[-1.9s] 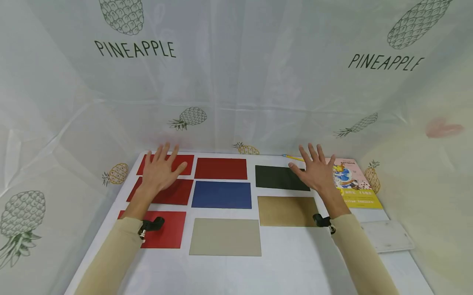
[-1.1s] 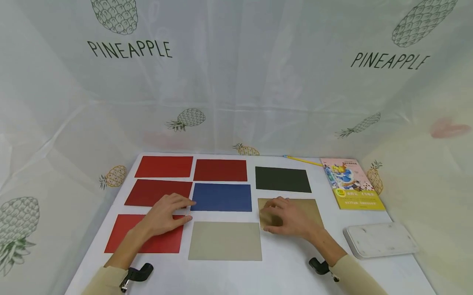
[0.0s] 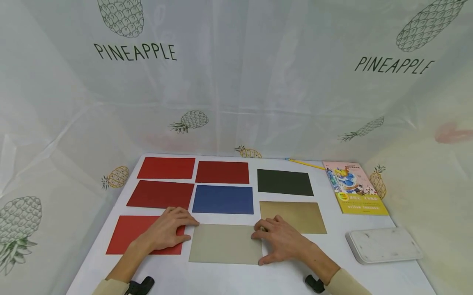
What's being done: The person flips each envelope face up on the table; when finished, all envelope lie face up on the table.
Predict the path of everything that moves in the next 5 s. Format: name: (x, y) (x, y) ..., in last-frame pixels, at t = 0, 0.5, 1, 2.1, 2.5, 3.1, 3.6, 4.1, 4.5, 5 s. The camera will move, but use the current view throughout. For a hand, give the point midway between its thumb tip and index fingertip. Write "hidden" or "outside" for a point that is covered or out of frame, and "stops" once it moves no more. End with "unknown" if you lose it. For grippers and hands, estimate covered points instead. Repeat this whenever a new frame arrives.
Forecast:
beige envelope: (226, 243) (226, 243) (226, 243) (227, 248) (228, 247) (228, 238) (225, 224) (227, 215) (228, 216) (227, 222)
left hand: (193, 236) (195, 236) (195, 236) (195, 237) (196, 235) (194, 227) (191, 217) (192, 215) (194, 216) (194, 218)
right hand: (256, 256) (256, 258) (256, 259) (256, 259) (256, 260) (259, 255) (262, 234) (264, 217) (262, 212) (259, 214)

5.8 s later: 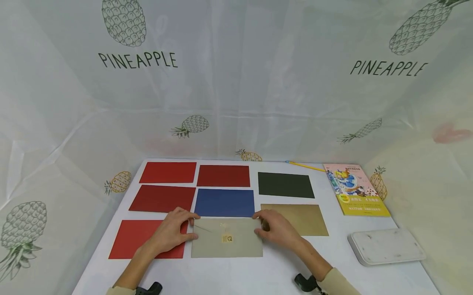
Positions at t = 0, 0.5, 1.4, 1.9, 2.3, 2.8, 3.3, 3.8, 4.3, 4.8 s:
left hand: (198, 232) (198, 235) (199, 237) (199, 237) (198, 237) (198, 234) (196, 211) (198, 197) stops
right hand: (256, 229) (255, 233) (255, 235) (255, 236) (255, 235) (255, 233) (252, 219) (247, 213) stops

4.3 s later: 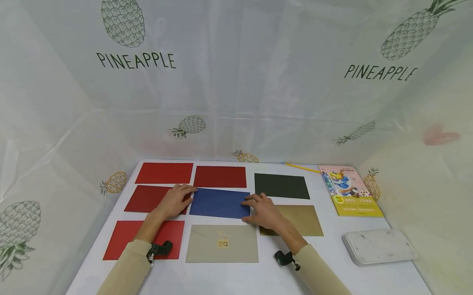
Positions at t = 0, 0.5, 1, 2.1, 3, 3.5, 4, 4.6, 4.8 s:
blue envelope: (220, 203) (220, 203) (220, 204) (221, 205) (221, 198) (223, 194) stops
right hand: (243, 215) (243, 215) (244, 215) (246, 216) (255, 204) (257, 199) (259, 194) (253, 196) (252, 198)

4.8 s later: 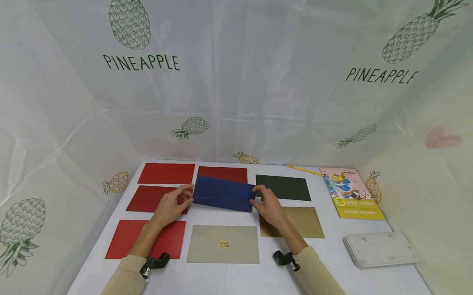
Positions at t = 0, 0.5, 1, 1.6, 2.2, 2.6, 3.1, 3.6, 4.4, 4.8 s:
blue envelope: (224, 194) (223, 197) (222, 202) stops
left hand: (192, 196) (193, 199) (193, 205) (193, 210) (195, 210) (215, 212) (247, 219) (260, 213) (265, 213) (265, 214)
right hand: (253, 199) (249, 200) (246, 202) (245, 206) (254, 207) (281, 217) (312, 234) (317, 237) stops

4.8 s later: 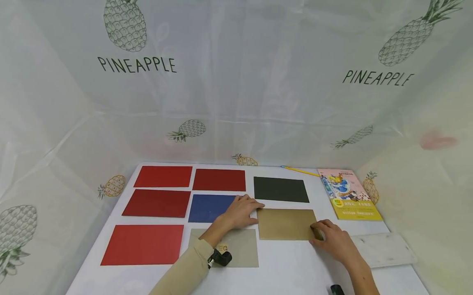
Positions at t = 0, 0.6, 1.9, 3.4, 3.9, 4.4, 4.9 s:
gold envelope: (288, 224) (288, 225) (286, 214) (286, 219) stops
left hand: (264, 217) (263, 216) (257, 211) (262, 205) (261, 209) (264, 215) (263, 217)
right hand: (315, 239) (314, 240) (323, 224) (315, 222) stops

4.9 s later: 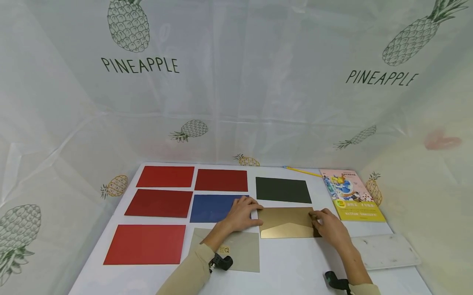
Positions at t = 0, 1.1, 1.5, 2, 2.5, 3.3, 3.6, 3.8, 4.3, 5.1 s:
left hand: (265, 218) (261, 199) (260, 197) (260, 197) (260, 195) (263, 195) (263, 196) (263, 197) (264, 196) (264, 190)
right hand: (316, 222) (305, 197) (298, 199) (302, 201) (304, 201) (308, 201) stops

